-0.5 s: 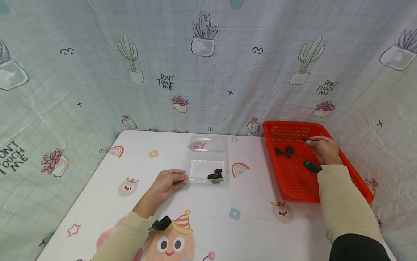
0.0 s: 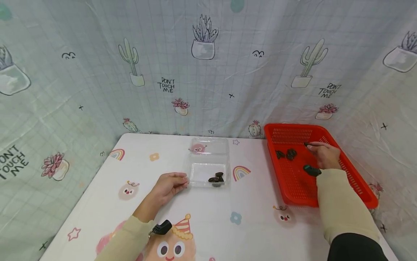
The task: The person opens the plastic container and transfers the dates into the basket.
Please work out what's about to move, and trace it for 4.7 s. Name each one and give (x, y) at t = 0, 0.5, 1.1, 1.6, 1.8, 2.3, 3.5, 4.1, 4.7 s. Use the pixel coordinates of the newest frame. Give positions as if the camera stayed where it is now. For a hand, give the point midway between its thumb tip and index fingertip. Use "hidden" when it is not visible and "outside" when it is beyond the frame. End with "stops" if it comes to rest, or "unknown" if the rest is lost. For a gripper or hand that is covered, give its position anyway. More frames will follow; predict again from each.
dark brown date: (306, 144) (304, 146) (301, 152) (300, 156) stops
dark brown date: (213, 180) (213, 180) (213, 180) (213, 180) (213, 180) (213, 180) (210, 179) (209, 176) (210, 172)
right hand: (309, 143) (306, 146) (306, 152) (293, 140) (278, 135) (239, 145) (210, 180) (208, 177) (210, 173)

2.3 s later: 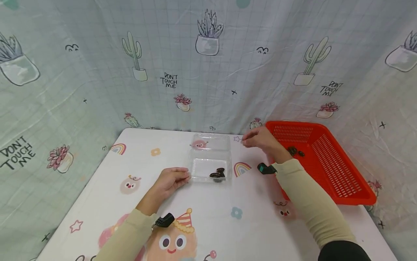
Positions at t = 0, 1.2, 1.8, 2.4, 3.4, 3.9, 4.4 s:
dark brown date: (214, 175) (212, 174) (211, 172) (212, 168) (229, 154) (246, 147) (263, 143)
right hand: (241, 142) (211, 176) (210, 173) (212, 169) (228, 155) (246, 147) (262, 142)

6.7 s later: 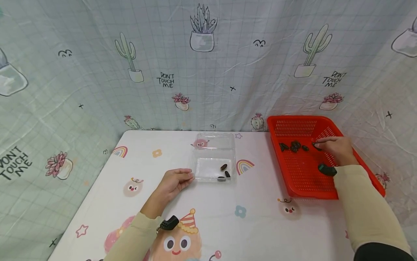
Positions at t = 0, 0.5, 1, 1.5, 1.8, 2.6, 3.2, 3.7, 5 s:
dark brown date: (315, 145) (316, 150) (308, 157) stops
dark brown date: (222, 178) (222, 178) (222, 178) (222, 178) (222, 178) (222, 178) (222, 178) (221, 178) (218, 163)

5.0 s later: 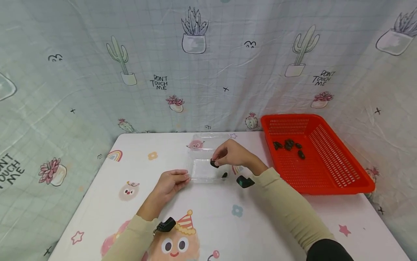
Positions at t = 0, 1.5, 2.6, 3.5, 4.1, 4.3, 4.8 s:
dark brown date: (214, 164) (264, 134) (288, 134) (297, 143) (297, 146) stops
right hand: (212, 163) (264, 133) (288, 133) (298, 141) (298, 144) (298, 144) (297, 148)

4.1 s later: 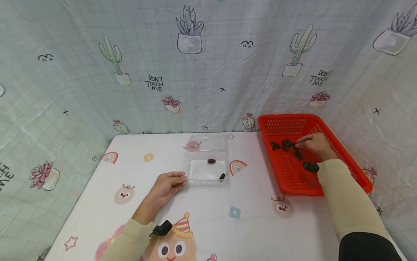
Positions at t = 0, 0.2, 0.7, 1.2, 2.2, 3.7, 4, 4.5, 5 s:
dark brown date: (295, 146) (294, 146) (294, 148) (288, 153) stops
reddish brown date: (212, 161) (212, 161) (212, 161) (212, 161) (212, 161) (206, 164) (209, 159) (218, 150) (235, 145)
right hand: (295, 144) (296, 145) (295, 148) (293, 141) (244, 134) (205, 166) (207, 162) (217, 152) (232, 147)

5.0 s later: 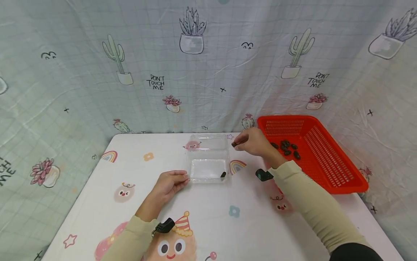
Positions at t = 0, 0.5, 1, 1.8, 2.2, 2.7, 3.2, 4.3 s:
reddish brown date: (235, 144) (247, 141) (260, 139) (274, 147) (275, 151) hidden hidden (276, 147)
right hand: (232, 146) (246, 143) (260, 141) (275, 148) (276, 152) (276, 149) (261, 136) (217, 168)

